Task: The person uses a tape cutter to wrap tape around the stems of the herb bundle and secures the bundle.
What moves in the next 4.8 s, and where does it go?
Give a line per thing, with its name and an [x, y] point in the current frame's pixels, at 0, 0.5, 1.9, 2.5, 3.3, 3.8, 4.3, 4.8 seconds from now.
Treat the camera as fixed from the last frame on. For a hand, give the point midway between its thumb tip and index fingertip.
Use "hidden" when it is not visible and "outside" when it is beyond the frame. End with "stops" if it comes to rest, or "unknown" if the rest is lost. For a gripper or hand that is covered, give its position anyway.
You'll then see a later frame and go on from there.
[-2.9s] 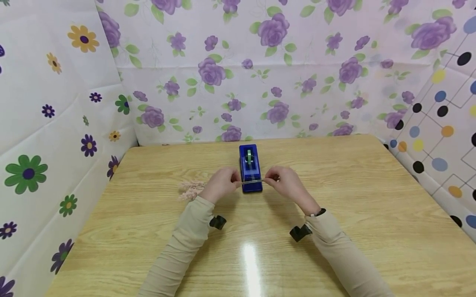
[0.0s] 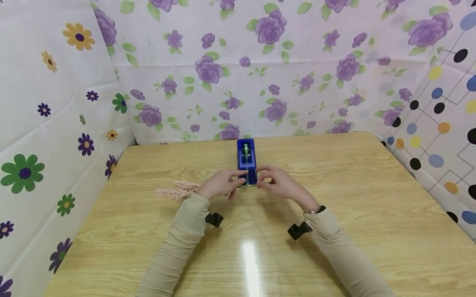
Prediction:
left hand: [245, 176] [246, 174] [239, 183] stops

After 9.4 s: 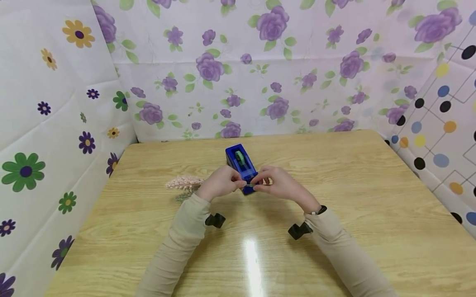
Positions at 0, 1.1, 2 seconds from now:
pink and green herb bundle: [192, 186] [199, 176] [190, 201]
left hand: [241, 186] [245, 187] [233, 202]
right hand: [250, 186] [252, 191] [260, 209]

